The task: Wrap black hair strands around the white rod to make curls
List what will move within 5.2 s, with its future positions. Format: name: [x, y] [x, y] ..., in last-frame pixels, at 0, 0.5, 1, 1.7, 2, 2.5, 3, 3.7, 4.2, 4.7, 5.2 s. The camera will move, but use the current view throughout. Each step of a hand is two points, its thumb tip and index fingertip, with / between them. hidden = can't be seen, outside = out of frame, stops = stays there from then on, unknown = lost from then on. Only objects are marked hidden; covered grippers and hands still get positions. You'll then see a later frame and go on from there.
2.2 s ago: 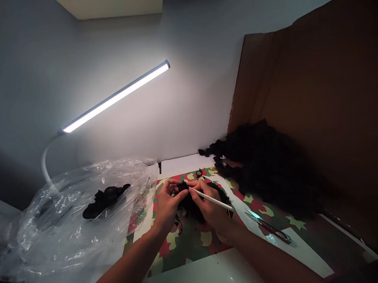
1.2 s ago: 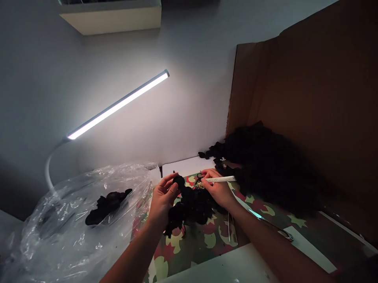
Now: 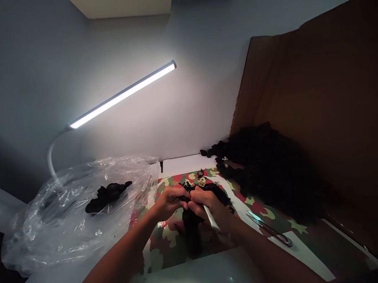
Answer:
white rod tool: [211, 218] [203, 189] [189, 194] [180, 247] [196, 190] [190, 200] [183, 213] [200, 191] [190, 202] [202, 195] [189, 196]
round black coil piece: [185, 198] [186, 193] [186, 188] [172, 227] [159, 195] [175, 197] [171, 214] [166, 208] [175, 209] [175, 209] [176, 213]
right hand: [189, 200]/[203, 210] [195, 186]/[204, 197] [184, 194]/[186, 185] [184, 217]/[189, 224] [202, 186]/[201, 192] [192, 188]/[192, 192] [179, 214]/[188, 221] [194, 191]/[197, 196] [178, 207]/[185, 216] stops

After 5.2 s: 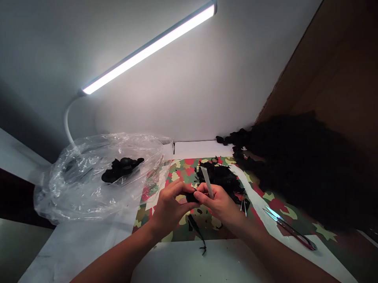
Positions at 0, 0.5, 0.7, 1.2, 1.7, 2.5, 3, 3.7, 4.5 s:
white rod tool: [207, 182] [217, 176] [225, 172] [232, 203] [235, 213] [234, 194] [231, 208] [225, 231] [233, 217]
left hand: [200, 203]/[195, 193] [198, 198]/[195, 194] [197, 196]/[194, 196] [196, 195]/[193, 196] [195, 196]/[193, 198] [198, 200]/[194, 201] [194, 199]/[193, 201] [194, 198]/[192, 198] [191, 197]/[190, 200]
right hand: [196, 190]/[202, 201] [199, 187]/[208, 201] [213, 176]/[212, 194] [202, 197]/[205, 200] [202, 201]/[202, 207] [204, 184]/[207, 194] [201, 202]/[199, 207] [199, 197]/[195, 202] [202, 206]/[199, 209]

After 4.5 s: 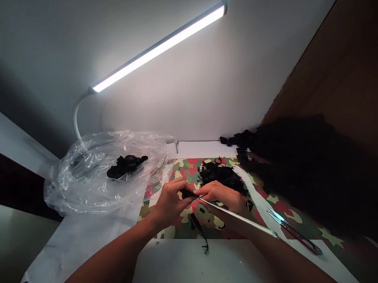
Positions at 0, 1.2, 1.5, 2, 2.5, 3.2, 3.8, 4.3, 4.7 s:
white rod tool: [236, 216] [235, 207] [233, 210] [232, 224] [225, 212] [220, 218] [223, 213] [234, 213] [235, 210]
round black coil piece: [188, 193] [189, 194] [188, 195] [186, 194] [189, 194] [192, 191] [195, 190] [194, 188] [191, 190]
left hand: [194, 196]/[193, 198] [197, 198]/[194, 199] [195, 198]/[193, 200] [191, 199]/[192, 200] [197, 196]/[193, 197] [195, 190]/[196, 178] [200, 199]/[201, 185] [200, 198]/[196, 184] [196, 193]/[193, 189]
right hand: [206, 204]/[202, 207] [205, 198]/[206, 204] [206, 202]/[202, 205] [202, 203]/[200, 208] [204, 189]/[202, 194] [198, 190]/[203, 202] [198, 189]/[201, 199] [200, 187]/[204, 202] [205, 183]/[205, 198]

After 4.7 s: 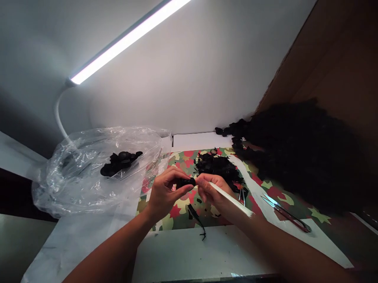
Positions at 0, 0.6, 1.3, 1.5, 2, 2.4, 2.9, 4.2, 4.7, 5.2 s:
white rod tool: [230, 199] [213, 204] [214, 184] [223, 205] [232, 196] [230, 186] [240, 195] [224, 215] [228, 200] [203, 208]
round black coil piece: [187, 182] [187, 185] [189, 187] [189, 185] [191, 182] [194, 181] [191, 185] [191, 189] [192, 189] [188, 191]
left hand: [192, 185]/[188, 181] [193, 187]/[192, 187] [198, 193]/[193, 183] [197, 190]/[192, 182] [196, 189]/[189, 176] [192, 183]/[189, 178] [192, 184]/[189, 181] [193, 186]/[191, 185] [195, 186]/[190, 187] [194, 191]/[192, 190]
right hand: [200, 174]/[201, 189] [198, 185]/[193, 187] [205, 169]/[206, 173] [198, 178]/[199, 187] [200, 177]/[202, 189] [200, 176]/[205, 187] [207, 174]/[199, 170] [201, 184]/[196, 191] [210, 178]/[201, 181] [196, 187]/[194, 191]

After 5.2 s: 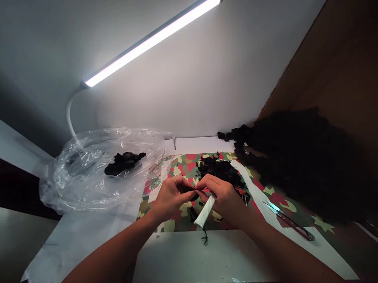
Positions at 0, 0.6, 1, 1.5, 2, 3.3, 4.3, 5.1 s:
white rod tool: [206, 211] [203, 215] [226, 179] [225, 171] [229, 185] [213, 172] [240, 181] [223, 185]
round black coil piece: [191, 193] [189, 193] [194, 186] [187, 179] [190, 185] hidden hidden hidden
left hand: [197, 193]/[194, 192] [193, 196]/[196, 197] [199, 192]/[196, 184] [186, 175]/[193, 179] [188, 175]/[199, 181] [149, 152]/[151, 154] [210, 173]/[202, 166] [209, 174]/[201, 159]
right hand: [199, 189]/[197, 193] [200, 195]/[203, 200] [214, 173]/[215, 175] [215, 166]/[214, 171] [212, 172]/[211, 176] [217, 177]/[218, 180] [215, 171]/[217, 175] [214, 166]/[210, 168]

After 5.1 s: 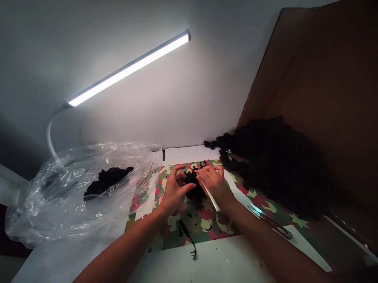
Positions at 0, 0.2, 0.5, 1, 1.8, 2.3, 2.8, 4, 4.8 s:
white rod tool: [209, 193] [209, 179] [224, 179] [194, 185] [212, 171] [194, 195] [196, 187] [197, 190] [193, 180]
black ragged clump: [191, 179] [194, 180] [194, 181] [194, 183] [195, 183] [190, 180] [193, 181] [190, 177] [193, 187]
left hand: [195, 184]/[187, 169] [195, 184]/[192, 173] [196, 185]/[189, 183] [196, 186]/[195, 190] [191, 177]/[187, 181] unknown
right hand: [200, 175]/[196, 177] [207, 167]/[204, 171] [205, 171]/[204, 175] [199, 175]/[197, 180] [216, 165]/[210, 161] [195, 180]/[197, 186] [197, 180]/[196, 183] [193, 180]/[189, 172] [205, 180]/[200, 177]

